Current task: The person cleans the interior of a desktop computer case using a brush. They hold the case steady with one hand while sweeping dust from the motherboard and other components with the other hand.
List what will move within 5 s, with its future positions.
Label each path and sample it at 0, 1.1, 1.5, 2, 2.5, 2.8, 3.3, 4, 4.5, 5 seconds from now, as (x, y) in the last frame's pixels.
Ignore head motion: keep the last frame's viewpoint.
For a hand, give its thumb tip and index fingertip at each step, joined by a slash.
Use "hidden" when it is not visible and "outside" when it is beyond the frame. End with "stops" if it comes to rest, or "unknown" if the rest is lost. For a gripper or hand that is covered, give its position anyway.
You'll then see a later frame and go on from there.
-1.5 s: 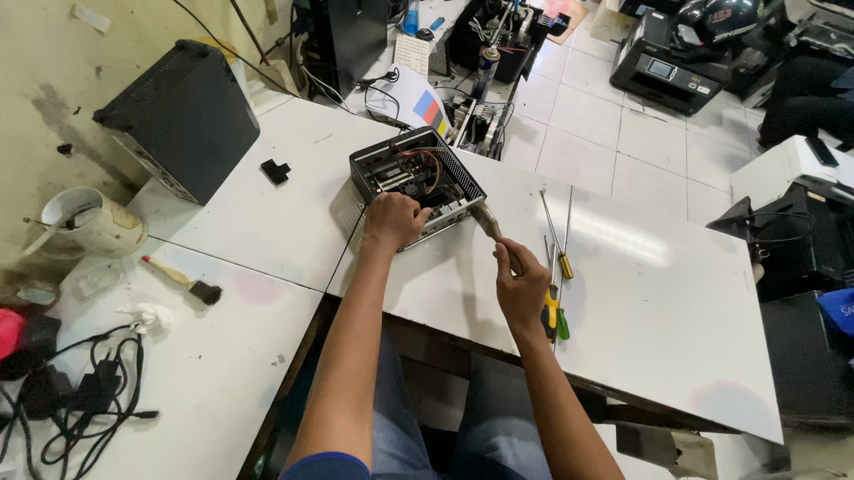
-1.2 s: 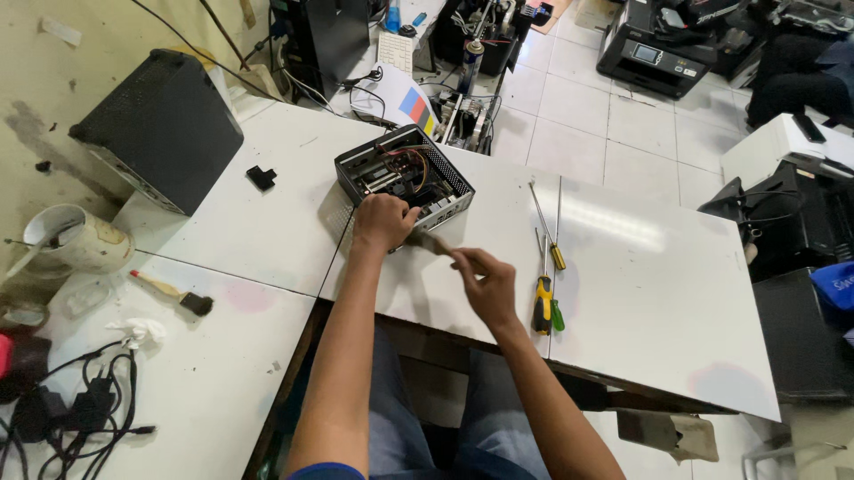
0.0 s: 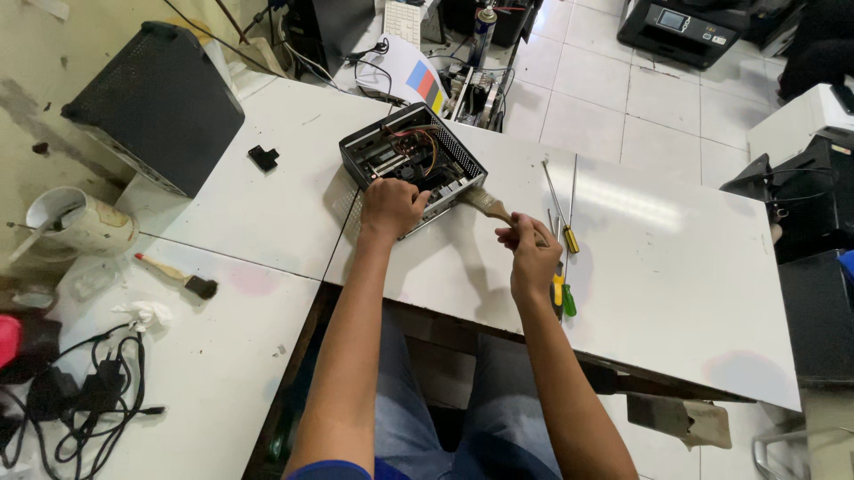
wide wooden-handled paintbrush: (496, 211) (494, 215) (478, 230) (462, 235) (482, 225) (460, 237) (497, 212) (504, 208) (505, 205) (497, 214)
right hand: (522, 218)/(510, 215) (510, 221)/(498, 220) (495, 229)/(483, 229) (488, 232)/(473, 233) (503, 228)/(489, 228) (483, 236)/(471, 237) (516, 217)/(503, 217) (525, 213)/(512, 213) (527, 210)/(515, 209) (518, 217)/(506, 216)

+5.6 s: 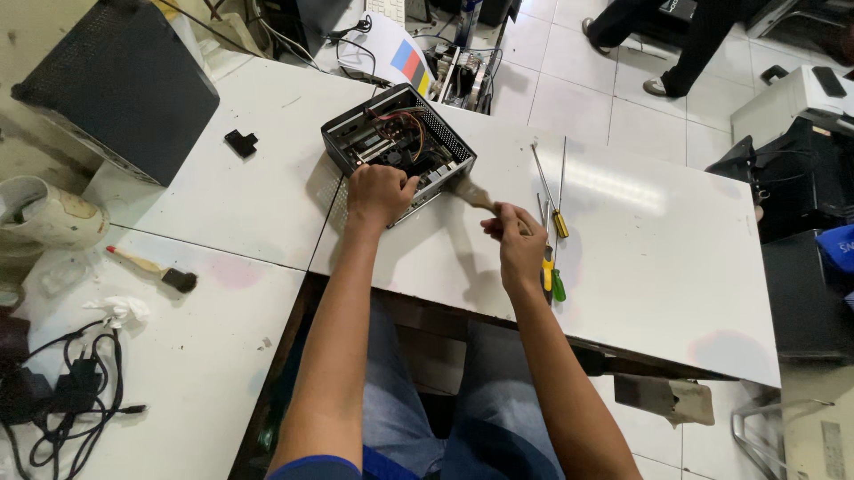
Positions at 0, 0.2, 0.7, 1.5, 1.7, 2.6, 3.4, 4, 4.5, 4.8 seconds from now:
wide wooden-handled paintbrush: (483, 200) (484, 202) (479, 203) (480, 206) (474, 213) (472, 218) (469, 222) (470, 225) (447, 240) (498, 212)
left hand: (417, 176)/(399, 198) (417, 177)/(399, 199) (415, 177)/(399, 196) (430, 183)/(408, 190) (434, 188)/(417, 173) (463, 182)/(433, 196) (463, 185)/(434, 191) (464, 190)/(436, 191) stops
right hand: (504, 205)/(492, 204) (505, 206)/(494, 204) (503, 207)/(492, 206) (500, 214)/(489, 212) (498, 219)/(488, 217) (491, 226)/(480, 225) (487, 224)/(475, 226) (497, 225)/(485, 228) (473, 233)/(463, 236) (525, 220)/(510, 221)

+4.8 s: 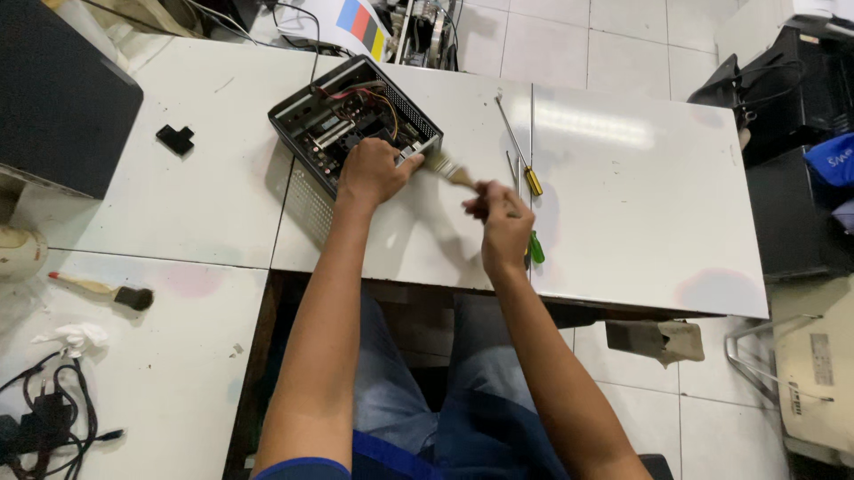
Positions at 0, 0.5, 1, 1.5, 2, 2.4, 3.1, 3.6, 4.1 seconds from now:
wide wooden-handled paintbrush: (462, 177) (471, 164) (459, 179) (447, 189) (429, 207) (400, 235) (383, 242) (457, 188) (446, 211)
left hand: (422, 160)/(397, 160) (421, 161)/(397, 163) (423, 161)/(397, 168) (417, 160)/(392, 174) (424, 163)/(399, 171) (425, 162)/(400, 175) (425, 159)/(401, 156) (424, 162)/(402, 166) (405, 143)/(385, 185)
right hand: (491, 182)/(475, 186) (502, 172)/(486, 170) (489, 183)/(475, 183) (473, 198)/(459, 196) (454, 214)/(440, 214) (421, 230)/(407, 236) (390, 270)/(389, 258) (460, 211)/(460, 198) (463, 226)/(454, 223)

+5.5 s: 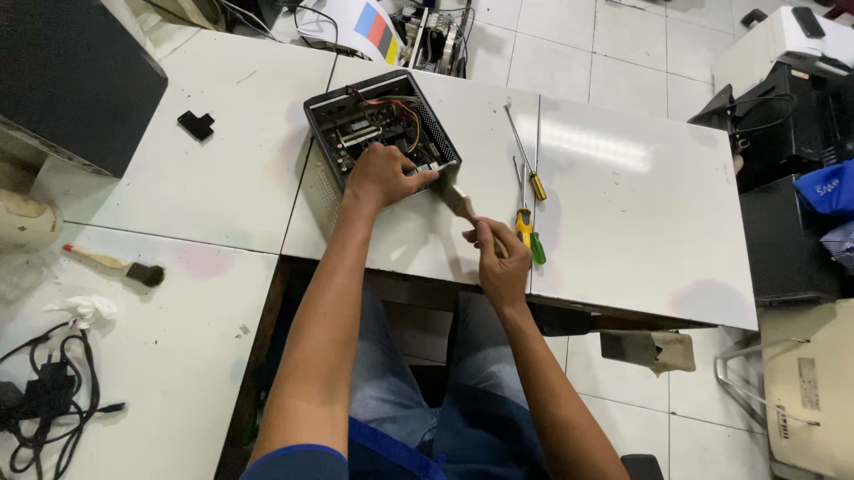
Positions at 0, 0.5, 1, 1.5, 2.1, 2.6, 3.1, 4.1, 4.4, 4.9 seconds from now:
small open black computer case: (382, 136) (381, 135) (381, 133) (382, 137) (383, 139) (399, 197) (413, 195) (423, 202) (419, 198) (414, 198)
wide wooden-handled paintbrush: (463, 207) (472, 199) (478, 194) (477, 188) (475, 184) (402, 172) (366, 174) (420, 149) (382, 166) (395, 158)
left hand: (437, 172)/(418, 171) (434, 174)/(418, 174) (435, 173)/(418, 169) (435, 172)/(419, 175) (427, 190)/(416, 175) (451, 256)/(433, 231) (443, 255)/(445, 225) (444, 248)/(446, 237) (444, 251)/(445, 235) (442, 257)/(442, 235)
right hand: (480, 222)/(471, 217) (493, 218)/(480, 212) (499, 216)/(485, 210) (501, 208)/(487, 201) (500, 200)/(487, 194) (407, 171)/(404, 162) (352, 166)/(357, 170) (416, 139)/(426, 151) (375, 150)/(383, 169) (386, 159)/(390, 169)

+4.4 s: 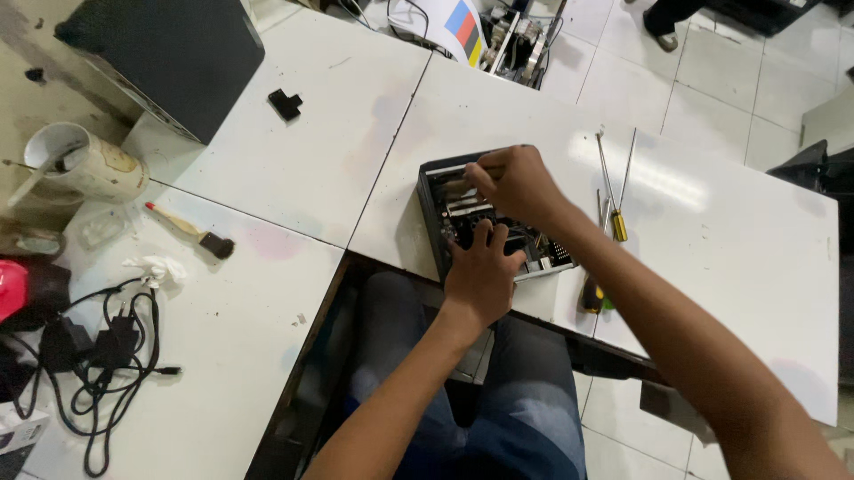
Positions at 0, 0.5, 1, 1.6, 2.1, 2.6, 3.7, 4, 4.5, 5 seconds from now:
small open black computer case: (495, 217) (490, 217) (491, 216) (490, 215) (484, 203) (484, 204) (486, 203) stops
wide wooden-handled paintbrush: (471, 181) (487, 176) (508, 158) (495, 166) (479, 165) (453, 176) (477, 160) (482, 156) stops
left hand: (511, 277)/(515, 261) (507, 283)/(511, 260) (506, 282)/(509, 257) (511, 281)/(513, 227) (515, 285)/(503, 216) (508, 276)/(510, 207) (508, 273)/(508, 207) (525, 273)/(504, 206) (471, 214)/(474, 201) (479, 222)/(479, 207)
right hand: (470, 164)/(471, 184) (478, 176)/(477, 185) (505, 159)/(506, 161) (487, 175)/(488, 183) (451, 177)/(450, 185) (434, 167)/(437, 175) (460, 155)/(466, 169) (474, 146)/(474, 157) (489, 156)/(489, 159) (487, 150)/(485, 152)

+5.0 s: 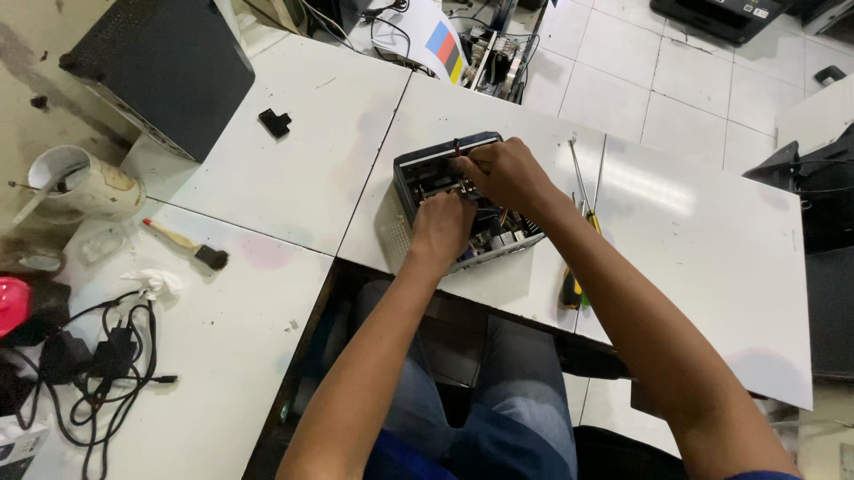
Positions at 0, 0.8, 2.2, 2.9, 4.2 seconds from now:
small open black computer case: (467, 203) (475, 206) (474, 205) (462, 221) (459, 228)
wide wooden-handled paintbrush: (460, 159) (490, 156) (477, 181) (541, 196) (498, 176)
left hand: (463, 227)/(462, 212) (432, 184)/(428, 186) (436, 166)/(440, 139) (425, 179)/(435, 150) (482, 279)/(487, 226)
right hand: (462, 157)/(462, 160) (495, 150)/(497, 144) (457, 176)/(456, 184) (543, 182)/(540, 199) (497, 180)/(497, 180)

